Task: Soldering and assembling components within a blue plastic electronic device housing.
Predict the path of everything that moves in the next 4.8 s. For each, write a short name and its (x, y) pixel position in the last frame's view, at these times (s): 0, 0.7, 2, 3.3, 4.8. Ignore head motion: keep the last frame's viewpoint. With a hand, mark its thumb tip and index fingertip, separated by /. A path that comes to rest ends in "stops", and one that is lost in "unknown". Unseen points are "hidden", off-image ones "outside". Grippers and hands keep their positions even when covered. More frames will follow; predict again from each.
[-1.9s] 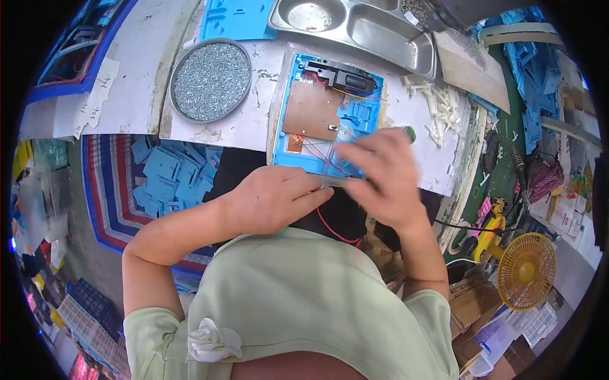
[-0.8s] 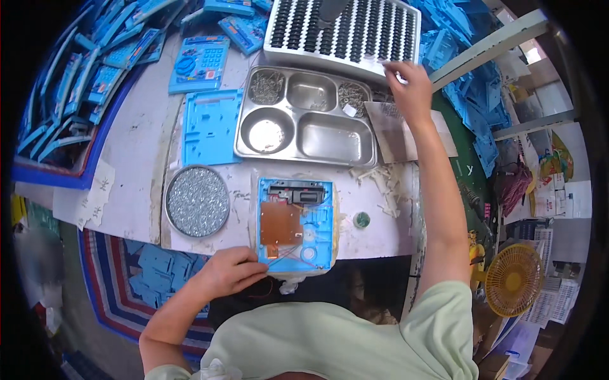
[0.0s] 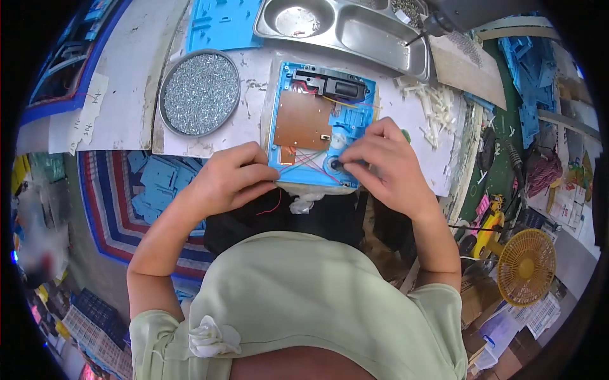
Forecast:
white plastic latch: hidden (414, 94) (438, 154) hidden (408, 199)
small metal coil spring: hidden hidden (348, 48) hidden (381, 189)
left hand: (267, 188)/(274, 175) (265, 191)/(272, 179) (353, 36)/(356, 30) (350, 26)/(333, 46) (334, 152)/(333, 148)
right hand: (352, 167)/(349, 157) (412, 104)/(413, 93) (422, 159)/(431, 145) (402, 37)/(404, 46) (400, 215)/(397, 182)

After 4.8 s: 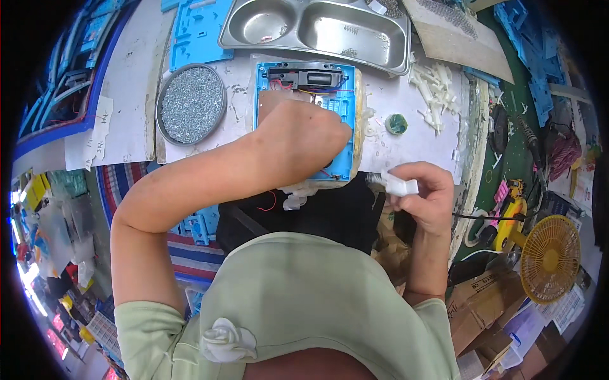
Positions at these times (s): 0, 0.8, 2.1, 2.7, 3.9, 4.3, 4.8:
white plastic latch: (401, 186) (339, 134) stops
small metal solenoid: hidden hidden hidden (471, 97) (455, 119) (428, 126) (402, 125)
left hand: (326, 145)/(324, 141) (313, 116)/(310, 111) (309, 145)/(321, 134) (309, 154)/(321, 138) outside (435, 54)/(442, 44) (313, 151)/(323, 142)
right hand: (398, 206)/(393, 170) (348, 144)/(348, 124) (480, 109)/(481, 104) (470, 102)/(477, 100) (441, 130)/(459, 108) (427, 141)/(428, 116) (408, 134)/(400, 111)

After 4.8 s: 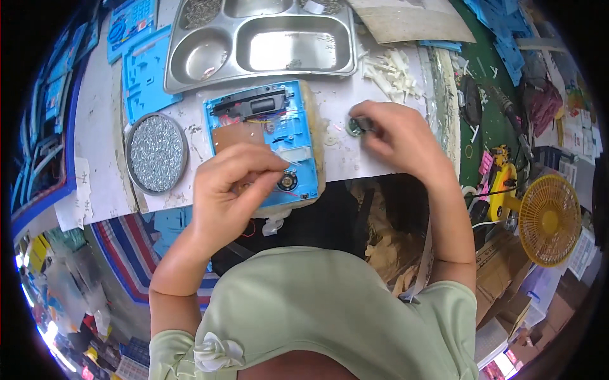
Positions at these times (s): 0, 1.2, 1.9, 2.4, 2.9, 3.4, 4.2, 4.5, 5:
small metal solenoid: (363, 123) (294, 176) (343, 137) (297, 128) (295, 127) hidden hidden hidden hidden
thin yellow wire: (262, 121) (262, 121) (245, 127) (235, 132) (233, 133) hidden hidden hidden hidden
thin dark blue wire: hidden hidden hidden (244, 132) (246, 134) (249, 136) (254, 141) (279, 133) (276, 129)
left hand: (272, 178)/(280, 168) (280, 185)/(277, 174) (277, 128)/(281, 104) (241, 168)/(245, 154) (245, 168)/(249, 155) (248, 175)/(250, 159) (249, 166)/(245, 154) (243, 152)/(239, 133) (259, 138)/(257, 128)
right hand: (371, 132)/(357, 111) (304, 184)/(297, 174) (346, 148)/(349, 131) (311, 136)/(306, 115) (313, 132)/(305, 113) (257, 130)/(236, 123) (268, 135)/(256, 124) (271, 130)/(266, 122) (283, 128)/(277, 120)

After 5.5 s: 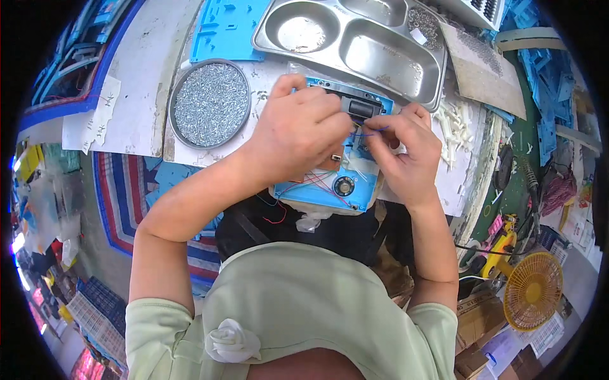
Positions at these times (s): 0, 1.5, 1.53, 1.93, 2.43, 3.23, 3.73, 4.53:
soldering iron: (533, 176) (533, 198) (533, 201) (476, 207) (446, 188) (446, 190) (451, 193) (446, 190)
left hand: (337, 130)/(339, 125) (359, 139)/(366, 134) (360, 137)/(367, 132) (358, 136)/(366, 130) (360, 137)/(368, 130) (360, 138)/(371, 130) (356, 141)/(369, 127) (354, 145)/(366, 140)
right hand: (370, 132)/(371, 129) (538, 217)/(534, 214) (539, 221)/(534, 218) (466, 227)/(475, 220) (412, 210)/(423, 195) (414, 211)/(426, 197) (424, 211)/(437, 197) (418, 212)/(431, 197)

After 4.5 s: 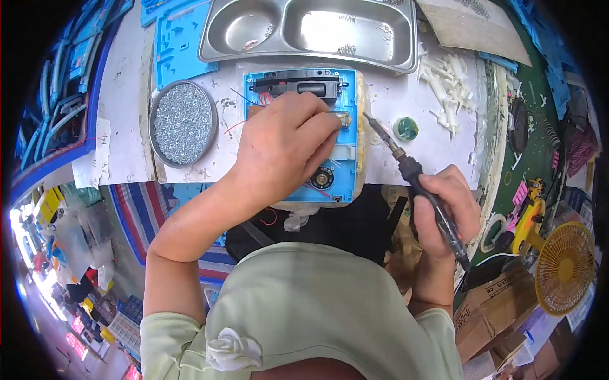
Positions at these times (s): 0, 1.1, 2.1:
soldering iron: (410, 169) (400, 180) (406, 179)
right hand: (412, 194)/(424, 174) (402, 204)/(414, 185) (407, 203)/(418, 184)

